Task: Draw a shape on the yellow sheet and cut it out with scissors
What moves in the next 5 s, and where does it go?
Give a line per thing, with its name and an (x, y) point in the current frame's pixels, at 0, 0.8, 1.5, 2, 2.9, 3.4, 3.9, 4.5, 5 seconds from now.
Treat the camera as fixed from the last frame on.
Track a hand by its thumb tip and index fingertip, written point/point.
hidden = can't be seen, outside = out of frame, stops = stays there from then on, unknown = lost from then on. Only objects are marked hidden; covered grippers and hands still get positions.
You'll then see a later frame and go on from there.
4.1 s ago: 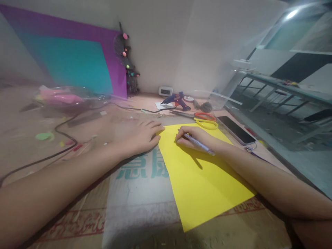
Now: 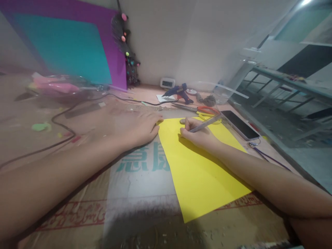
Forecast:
purple pen: (203, 125) (214, 122) (199, 136) (201, 139) (184, 141) (196, 123) (205, 119) (201, 118) (200, 119)
small round gray eraser: (183, 121) (183, 121) (182, 131) (183, 135) (176, 130) (186, 116) hidden hidden hidden
right hand: (182, 130)/(190, 131) (190, 112)/(184, 117) (181, 134)/(180, 131) (181, 136)/(178, 135) (177, 131)/(174, 129) (186, 114)/(186, 111) (186, 117)/(180, 120) (181, 123)/(190, 128) (180, 125)/(189, 129)

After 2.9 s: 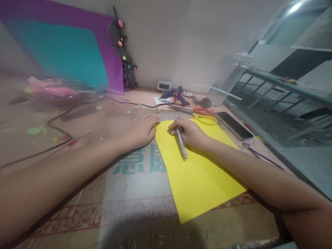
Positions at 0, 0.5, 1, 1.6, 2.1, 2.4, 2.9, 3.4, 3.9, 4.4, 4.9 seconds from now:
purple pen: (181, 143) (192, 125) (201, 121) (197, 120) stops
small round gray eraser: (173, 132) (182, 119) hidden hidden hidden hidden hidden hidden hidden hidden hidden
right hand: (173, 133)/(171, 131) (183, 116)/(182, 113) (182, 119)/(177, 122) (177, 125)/(186, 130) (177, 127)/(185, 131) (177, 127)/(186, 131) (178, 125)/(186, 129) (178, 121)/(187, 128) (177, 120)/(182, 125) stops

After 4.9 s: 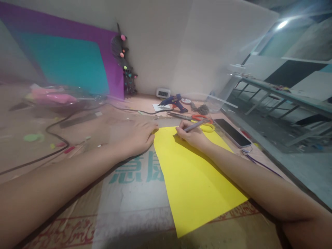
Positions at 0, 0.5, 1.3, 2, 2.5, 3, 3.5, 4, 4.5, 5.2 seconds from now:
purple pen: (193, 127) (194, 126) (194, 126) (195, 124) (203, 123) (195, 131) (194, 138) (186, 147) (188, 147) (195, 125)
small round gray eraser: hidden hidden hidden hidden hidden (188, 128) (182, 133) hidden hidden (180, 124)
right hand: (175, 128)/(182, 133) (176, 129)/(182, 133) (176, 129)/(182, 133) (177, 130)/(184, 134) (186, 119)/(183, 122) (188, 129)/(189, 129) (184, 135)/(181, 131) (182, 137)/(175, 138) (183, 137)/(175, 139) (185, 119)/(184, 119)

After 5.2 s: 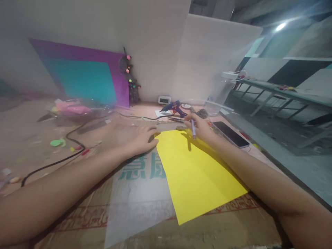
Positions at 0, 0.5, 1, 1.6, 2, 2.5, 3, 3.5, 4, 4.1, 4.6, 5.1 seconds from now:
purple pen: (193, 128) (192, 123) (188, 126) (188, 125) (188, 125) (188, 125) (188, 126) (188, 126) (191, 124) (191, 124) (198, 126) (170, 120)
right hand: (183, 123)/(183, 123) (177, 119)/(172, 125) (172, 129)/(179, 131) (174, 130)/(181, 132) (174, 131)/(181, 132) (174, 131)/(181, 133) (174, 132)/(182, 133) (174, 133)/(181, 134) (174, 131)/(182, 133) (174, 129)/(182, 132) (174, 127)/(176, 128) (155, 125)/(161, 126)

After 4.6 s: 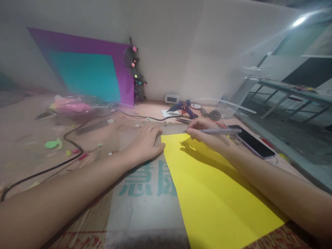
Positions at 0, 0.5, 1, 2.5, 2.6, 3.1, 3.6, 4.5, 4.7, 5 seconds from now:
purple pen: (217, 131) (181, 123) (180, 124) (180, 125) (181, 124) stops
right hand: (186, 131)/(188, 132) (163, 128)/(170, 128) (161, 130)/(169, 131) (160, 131)/(168, 132) (160, 131)/(169, 131) (163, 130)/(170, 131) (165, 130)/(171, 130) stops

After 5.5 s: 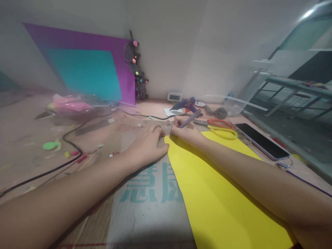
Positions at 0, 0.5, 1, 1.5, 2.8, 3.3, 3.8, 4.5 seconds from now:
purple pen: (188, 120) (189, 120) (191, 118) (196, 117) (187, 146) (184, 149) (186, 146) (198, 115)
right hand: (173, 128)/(179, 128) (172, 128)/(179, 129) (176, 128)/(182, 128) (175, 117)/(181, 122) (179, 132)/(171, 135) (176, 132)/(167, 136) (176, 133)/(169, 137) (179, 110)/(172, 117)

